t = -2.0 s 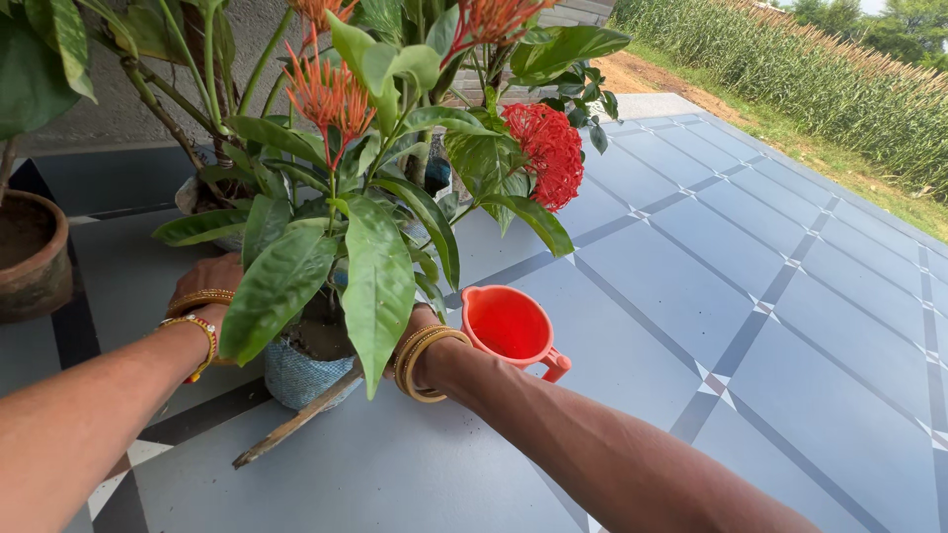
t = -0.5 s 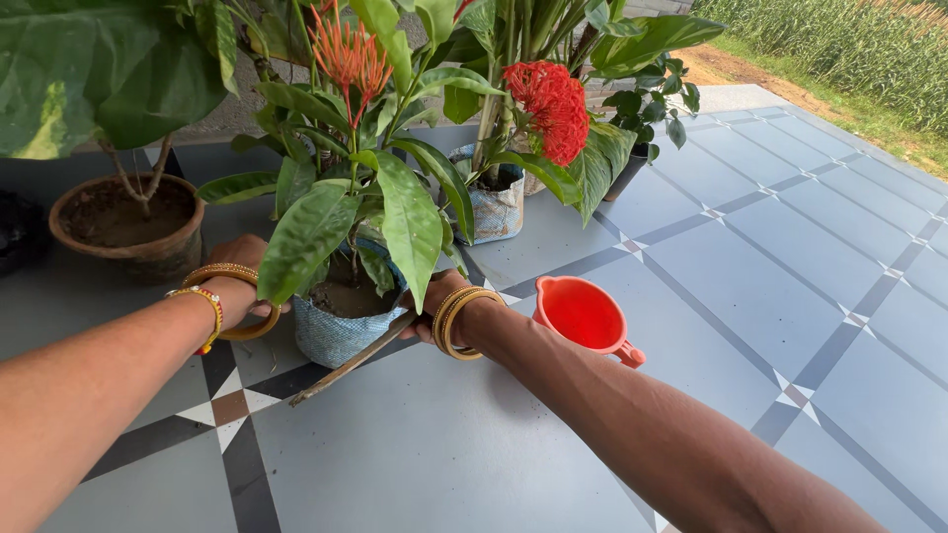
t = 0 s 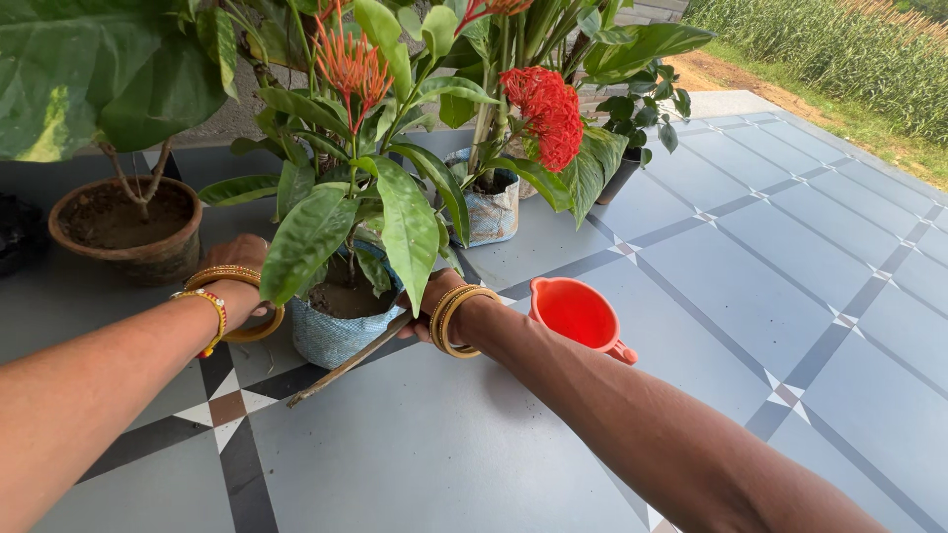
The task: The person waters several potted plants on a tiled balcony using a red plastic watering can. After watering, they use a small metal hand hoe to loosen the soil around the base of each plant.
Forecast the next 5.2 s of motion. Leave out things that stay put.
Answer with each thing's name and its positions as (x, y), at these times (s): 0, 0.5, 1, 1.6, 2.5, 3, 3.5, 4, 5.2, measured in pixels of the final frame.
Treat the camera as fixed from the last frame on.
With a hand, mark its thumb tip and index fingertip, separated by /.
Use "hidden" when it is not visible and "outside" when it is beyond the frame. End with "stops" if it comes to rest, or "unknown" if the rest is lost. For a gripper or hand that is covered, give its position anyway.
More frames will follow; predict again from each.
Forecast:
small metal hand hoe: (376, 345) (409, 330) (474, 319) (571, 313) (539, 287) (545, 280) (570, 277) (572, 277) (588, 271)
red plastic watering mug: (573, 326) (573, 326) (573, 326) (573, 326) (555, 324) (584, 313) (563, 297) (559, 290) (591, 271)
left hand: (270, 301)/(259, 306) (347, 299)/(330, 302) (407, 306)/(401, 310) (492, 296)/(479, 284) (475, 326)/(468, 332) (498, 311)/(483, 312) (503, 301)/(496, 303) (516, 292)/(510, 296) (539, 278)/(536, 282)
right hand: (402, 300)/(399, 306) (428, 281)/(432, 290) (492, 273)/(497, 281) (589, 266)/(593, 276) (563, 246)/(562, 256) (566, 235)/(562, 242) (595, 237)/(594, 244) (597, 236)/(603, 246) (615, 227)/(617, 236)

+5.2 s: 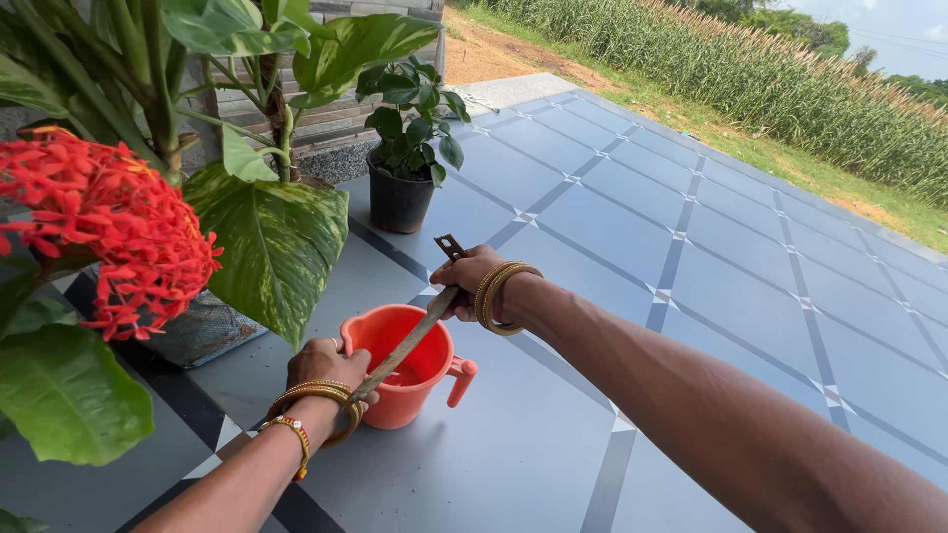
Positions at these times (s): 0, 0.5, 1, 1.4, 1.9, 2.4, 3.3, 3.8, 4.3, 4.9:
small metal hand hoe: (416, 333) (413, 311) (404, 316) (400, 331) (412, 340) (419, 337) (365, 293) (366, 294) (364, 276) (363, 260)
red plastic watering mug: (397, 366) (414, 350) (416, 335) (421, 333) (412, 332) (405, 317) (368, 294) (372, 298) (383, 326) (394, 326)
left hand: (360, 356)/(362, 359) (381, 343)/(379, 350) (381, 326)/(363, 324) (381, 324)/(372, 324) (381, 328)/(384, 334) (387, 325)/(375, 313) (325, 296)/(324, 303) (322, 303)/(315, 311) (327, 329)/(326, 341) (349, 318)/(338, 328)
right hand: (435, 272)/(441, 281) (426, 261)/(429, 269) (412, 269)/(414, 278) (405, 286)/(410, 295) (413, 289)/(420, 291) (414, 282)/(418, 288) (379, 242)/(372, 248) (382, 245)/(373, 250) (390, 227)/(388, 233) (401, 210)/(399, 220)

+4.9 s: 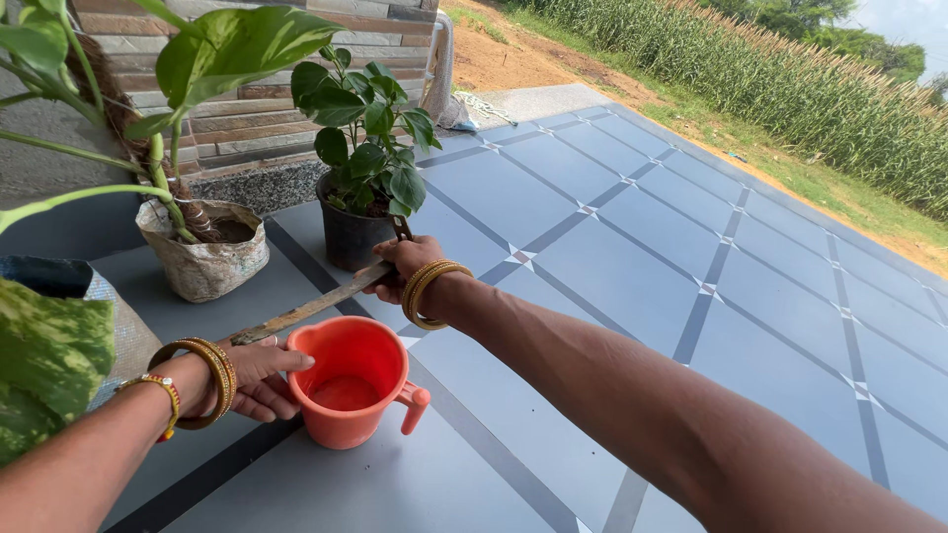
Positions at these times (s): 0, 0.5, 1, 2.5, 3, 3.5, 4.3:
small metal hand hoe: (335, 296) (368, 281) (436, 282) (295, 250) (270, 258) (262, 260) (245, 245)
red plastic watering mug: (348, 382) (399, 354) (440, 337) (460, 333) stops
money plant with pole in small white bag: (206, 249) (206, 249) (206, 249) (222, 222) (222, 222) (230, 229) (245, 256)
left hand: (310, 361)/(301, 369) (364, 341)/(365, 353) (412, 322)/(413, 334) (246, 265)/(235, 271) (233, 224)/(238, 257) (240, 260)/(258, 267) (248, 303)/(256, 320)
right hand: (382, 244)/(380, 254) (418, 240)/(414, 253) (493, 262)/(479, 274) (362, 225)/(355, 240) (327, 234)/(318, 248) (318, 241)/(305, 258) (305, 231)/(294, 247)

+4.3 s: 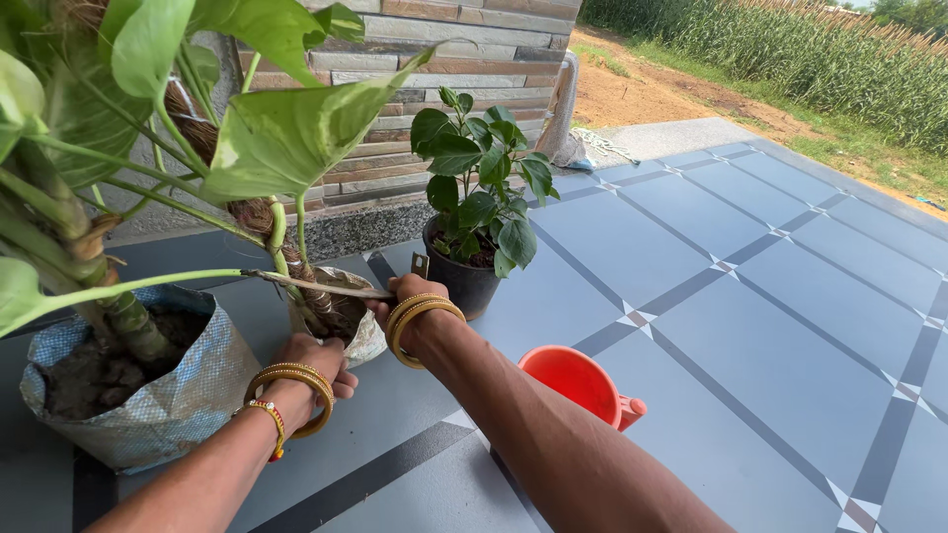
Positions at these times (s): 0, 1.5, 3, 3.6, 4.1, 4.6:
small metal hand hoe: (341, 290) (367, 295) (375, 329) (383, 331) (348, 339) (326, 322)
money plant with pole in small white bag: (338, 315) (337, 361) (341, 371) (348, 368) (347, 367) (348, 377)
left hand: (337, 348)/(342, 367) (318, 358)/(295, 355) (335, 344)/(316, 325) (337, 341)/(306, 331) (337, 339)/(300, 327) (343, 341)/(292, 325)
right hand: (397, 279)/(385, 295) (434, 270)/(423, 288) (377, 295)/(383, 281) (385, 304)/(393, 298) (353, 340)/(351, 319) (346, 310)/(355, 297)

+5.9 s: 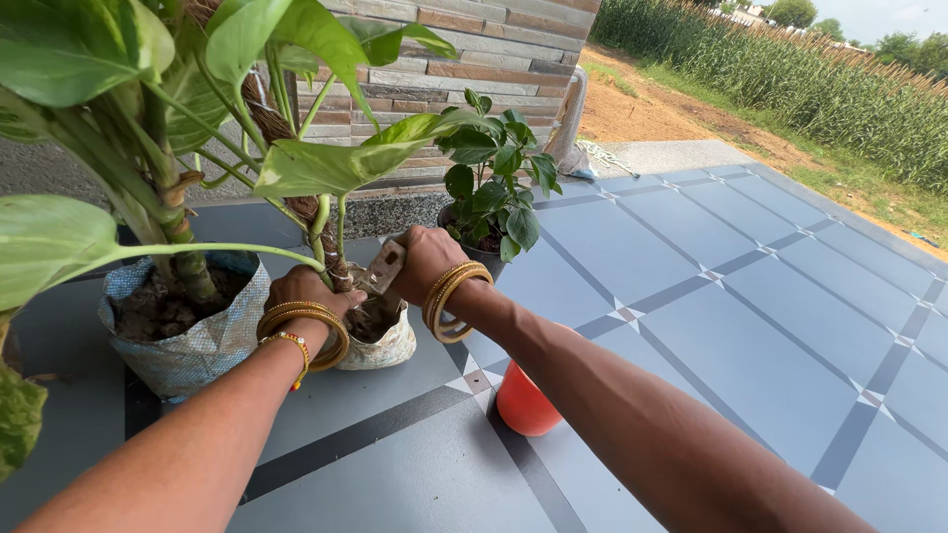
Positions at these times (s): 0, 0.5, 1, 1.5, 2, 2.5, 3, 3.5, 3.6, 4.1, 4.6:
small metal hand hoe: (381, 281) (391, 278) (398, 269) (410, 277) (403, 282) (413, 281) (413, 280) (406, 264) (406, 255) (412, 284) (389, 280)
right hand: (381, 277)/(392, 262) (390, 251)/(412, 238) (405, 233)/(417, 239) (415, 249)/(429, 239) (416, 260)/(431, 253) (436, 257)/(423, 256) (429, 257)/(422, 255) (422, 253)/(432, 245) (428, 255)/(420, 242) (409, 285)/(415, 277) (392, 293)/(401, 271)

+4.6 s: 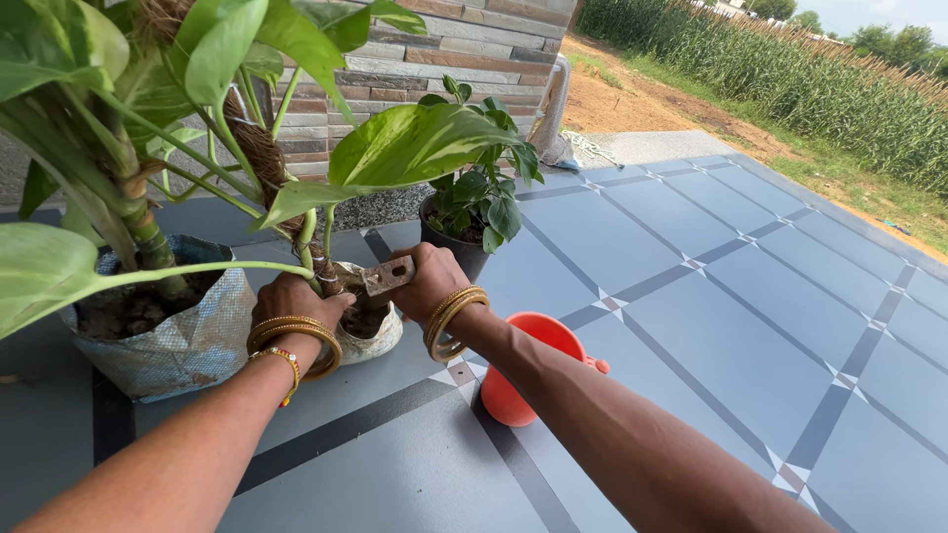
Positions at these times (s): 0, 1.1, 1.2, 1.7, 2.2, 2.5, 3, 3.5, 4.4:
small metal hand hoe: (373, 280) (374, 302) (376, 303) (373, 301) (386, 291) (398, 318) (406, 305) (387, 338) (401, 398)
money plant with pole in small white bag: (361, 317) (358, 359) (356, 364) (358, 359) (362, 363) (360, 359) (361, 348) stops
left hand: (352, 302)/(311, 291) (352, 304)/(337, 291) (355, 301)/(340, 296) (353, 289)/(334, 294) (373, 303)/(347, 293) (364, 301)/(333, 293) (360, 294)/(329, 286) (362, 295)/(338, 288) (365, 297)/(337, 290)
right hand: (376, 293)/(386, 271) (371, 283)/(386, 281) (372, 283)/(392, 276) (378, 300)/(385, 295) (393, 310)/(410, 292) (411, 317)/(406, 313) (426, 311)/(413, 292) (396, 341)/(388, 320) (398, 384)/(388, 363)

